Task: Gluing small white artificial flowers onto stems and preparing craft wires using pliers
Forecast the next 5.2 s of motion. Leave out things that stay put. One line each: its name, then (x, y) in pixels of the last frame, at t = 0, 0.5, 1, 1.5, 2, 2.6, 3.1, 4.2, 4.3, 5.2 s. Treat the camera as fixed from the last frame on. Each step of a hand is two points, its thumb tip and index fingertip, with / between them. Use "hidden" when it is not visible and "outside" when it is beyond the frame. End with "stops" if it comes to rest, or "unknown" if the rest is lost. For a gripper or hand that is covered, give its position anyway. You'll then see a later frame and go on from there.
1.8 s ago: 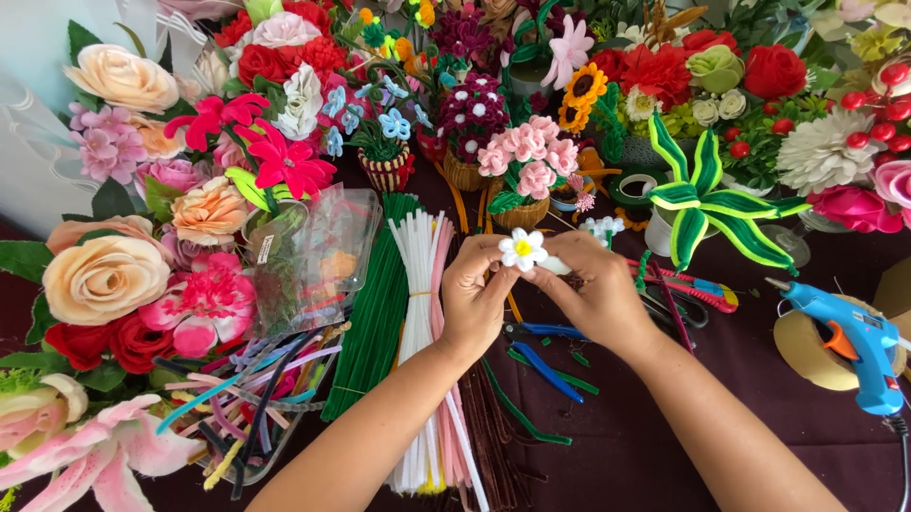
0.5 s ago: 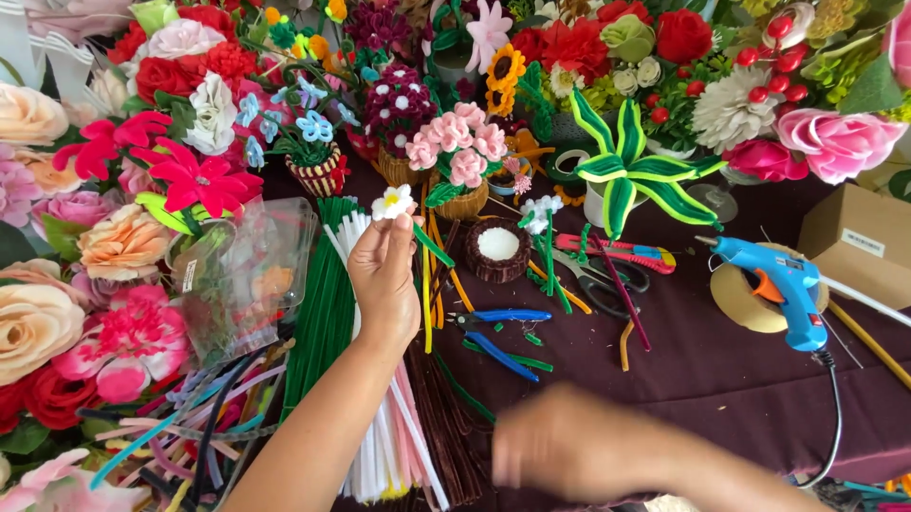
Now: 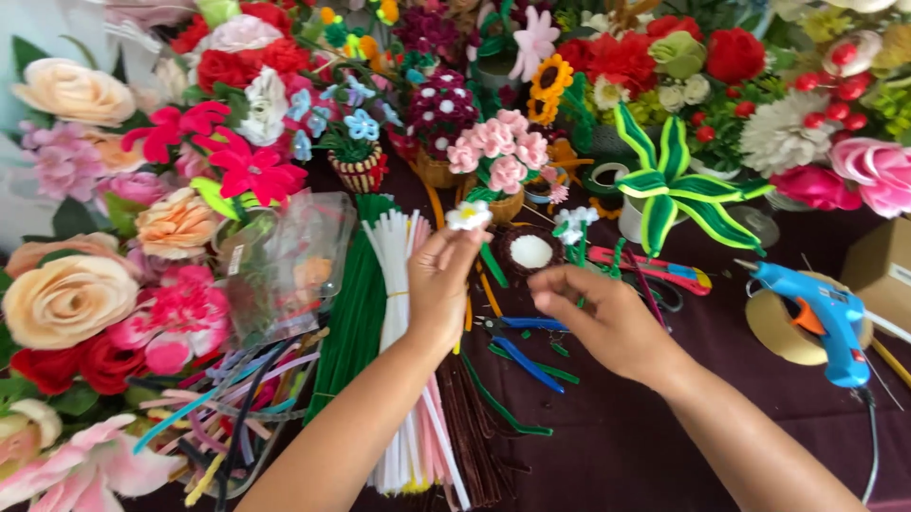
white pipe-cleaner daisy with yellow center and green stem: (468, 218) (497, 242) (466, 231) (472, 230) (498, 249) (490, 239) (522, 255) (572, 206) (576, 224) (576, 222)
left hand: (479, 230)/(484, 224) (509, 255)/(508, 247) (478, 235)/(479, 229) (488, 239)/(484, 231) (516, 257)/(514, 251) (504, 245)/(497, 239) (525, 267)/(521, 264) (459, 234)/(462, 211) (448, 232)/(453, 207) (442, 219)/(469, 243)
right hand: (535, 305)/(526, 292) (509, 283)/(496, 292) (512, 321)/(500, 345) (523, 309)/(522, 292) (525, 297)/(505, 317) (524, 291)/(523, 282) (528, 284)/(517, 287) (587, 259)/(587, 254) (573, 263)/(580, 256) (539, 293)/(532, 280)

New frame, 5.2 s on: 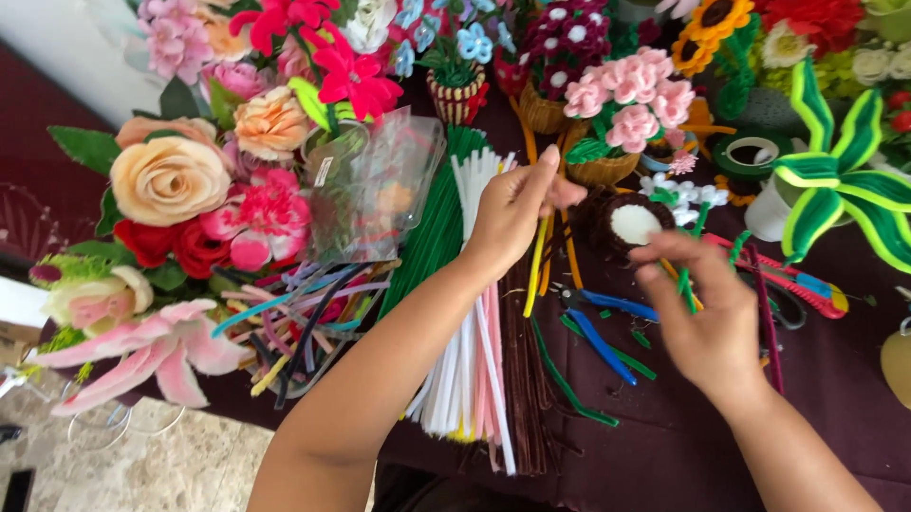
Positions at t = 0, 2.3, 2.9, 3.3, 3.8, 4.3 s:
white pipe cleaner: hidden (606, 268) (543, 204) (542, 200) (536, 202) (527, 200)
left hand: (556, 161)/(576, 195) (524, 218)/(572, 217) (547, 218)/(566, 194) (542, 216)/(568, 197) (548, 217)/(569, 203) (539, 211)/(559, 207)
right hand: (647, 270)/(642, 253) (660, 404)/(620, 370) (552, 278)/(548, 279) (554, 266)/(550, 273) (556, 268)/(554, 271) (557, 265)/(557, 271)

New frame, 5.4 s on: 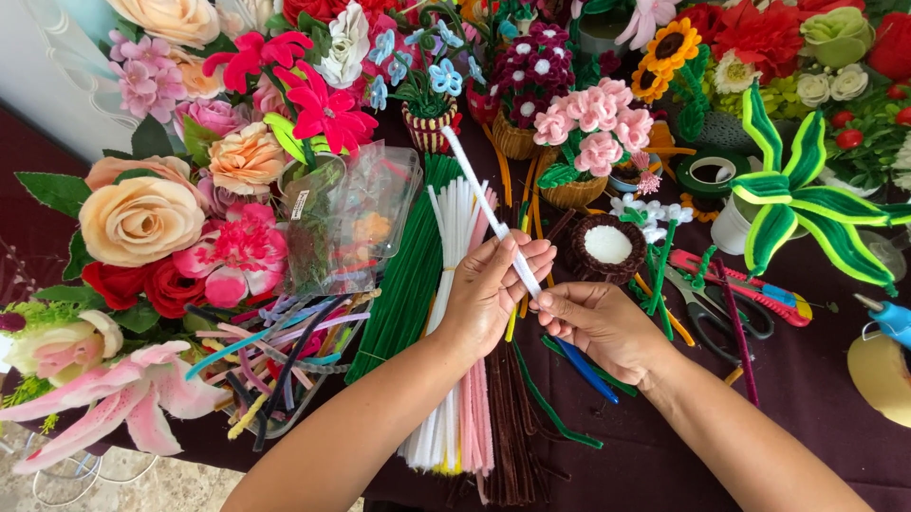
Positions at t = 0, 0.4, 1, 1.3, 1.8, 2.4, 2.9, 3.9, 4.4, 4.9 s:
blue-handled cutting pliers: (581, 366) (581, 366) (581, 366) (581, 366) (581, 366) (581, 366) (581, 366) (581, 366) (581, 366) (578, 335)
white pipe cleaner: (497, 228) (493, 222) (566, 253) (558, 283) (551, 300) (552, 306) (554, 334) (521, 271) (522, 263) (522, 254)
left hand: (511, 240)/(528, 239) (508, 238)/(525, 236) (562, 282)/(581, 280) (562, 284)/(581, 279) (547, 271)/(559, 263) (558, 274)/(571, 265) (577, 302)/(591, 308) (513, 236)/(526, 230) (512, 236)/(528, 227) (526, 248)/(529, 229)
right hand: (540, 299)/(528, 303) (537, 304)/(524, 308) (607, 254)/(580, 237) (594, 259)/(590, 261) (553, 292)/(554, 259) (555, 292)/(568, 246) (582, 292)/(559, 278) (540, 302)/(518, 319) (540, 301)/(530, 318) (574, 384)/(580, 308)

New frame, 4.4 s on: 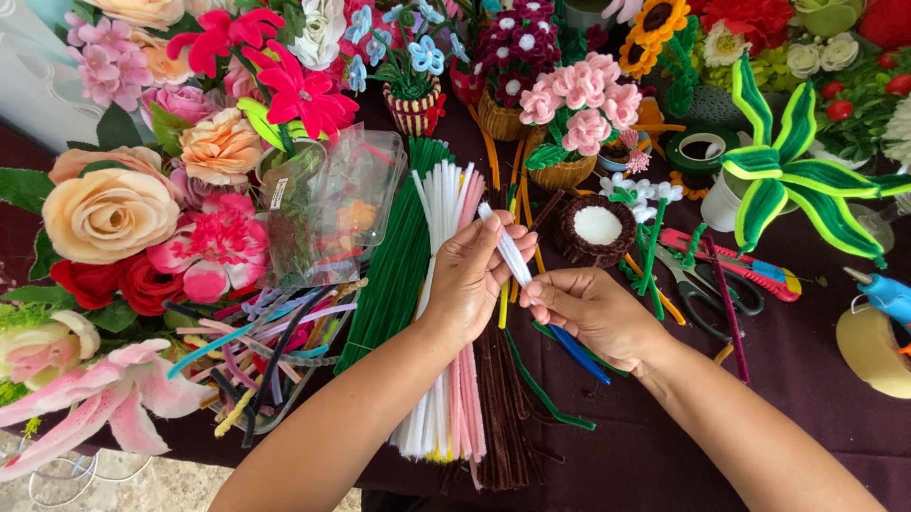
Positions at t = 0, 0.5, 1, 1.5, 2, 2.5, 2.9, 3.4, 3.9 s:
blue-handled cutting pliers: (575, 351) (564, 321) (574, 289) (567, 289) (562, 292) (554, 292) (571, 289) (569, 286) (556, 297)
white pipe cleaner: (508, 249) (508, 239) (512, 239) (532, 237) (532, 240) (537, 243) (513, 234) (489, 223) (495, 228)
left hand: (497, 221)/(514, 211) (512, 233)/(515, 214) (520, 237)/(528, 215) (535, 252)/(546, 237) (534, 251)/(546, 244) (537, 255)/(549, 250) (521, 233)/(526, 219) (481, 213)/(485, 200) (496, 218)/(498, 208)
right hand: (528, 287)/(518, 304) (564, 369)/(569, 293) (587, 302)/(547, 276) (575, 295)/(532, 279) (561, 294)/(524, 299) (547, 286)/(528, 311) (569, 289)/(533, 287) (568, 302)/(549, 260) (551, 311)/(543, 263)

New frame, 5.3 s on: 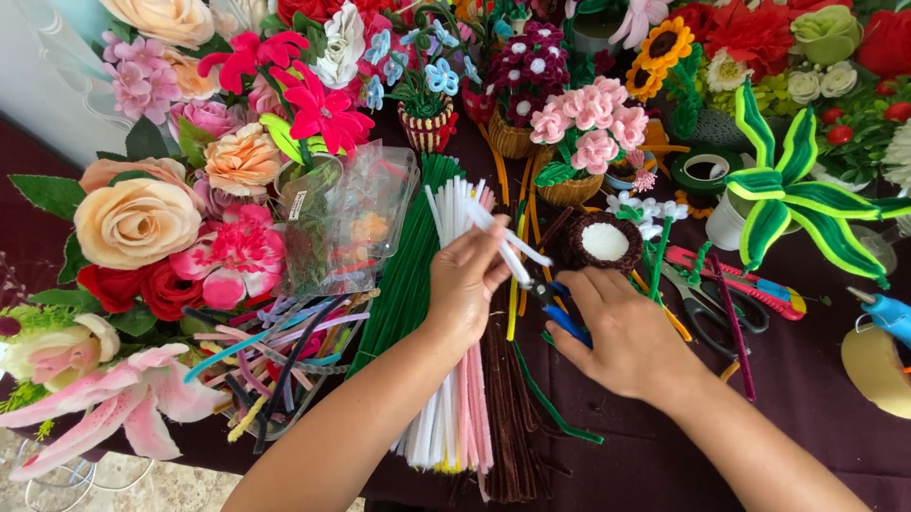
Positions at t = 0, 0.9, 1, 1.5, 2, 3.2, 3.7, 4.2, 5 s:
blue-handled cutting pliers: (561, 310) (564, 348) stops
white pipe cleaner: (504, 240) (541, 263) (541, 263) (564, 254) (557, 239) (567, 278) (589, 264) (553, 278) (549, 276)
left hand: (500, 232)/(501, 219) (555, 269)/(553, 254) (550, 265)/(550, 250) (552, 270)/(550, 251) (547, 266)/(537, 236) (577, 298)/(582, 288) (561, 275)/(567, 270) (549, 271)/(554, 253) (551, 282)/(550, 254)
right hand: (549, 330)/(553, 284) (549, 295)/(548, 271) (556, 293)/(553, 277) (600, 271)/(589, 255) (631, 239)/(636, 231) (636, 243)/(625, 244) (638, 254)/(644, 252) (561, 320)/(544, 307) (554, 296)/(548, 289)

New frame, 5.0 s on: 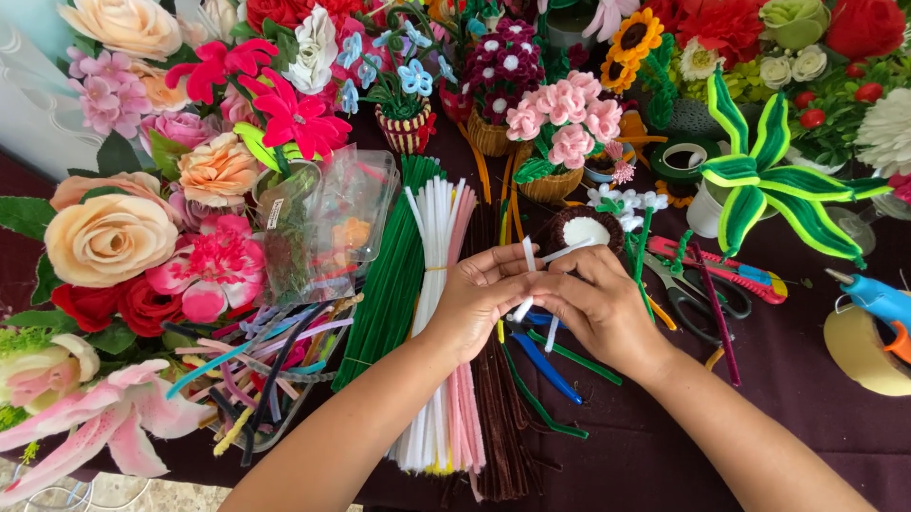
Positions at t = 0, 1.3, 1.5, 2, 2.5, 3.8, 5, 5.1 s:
white pipe cleaner: (530, 273) (527, 267) (514, 262) (518, 289) (513, 261) (529, 282) (511, 258) (504, 259)
left hand: (532, 279)/(532, 251) (528, 258)/(529, 259) (517, 253)/(519, 248) (528, 267)/(531, 251) (510, 250)/(515, 237) (540, 271)/(542, 255) (514, 251)/(513, 232) (505, 250)/(504, 224)
right hand: (534, 293)/(529, 286) (533, 285)/(518, 296) (555, 262)/(546, 261) (598, 238)/(597, 230) (558, 277)/(541, 273) (529, 297)/(533, 296) (573, 297)/(560, 302) (565, 294)/(555, 293)

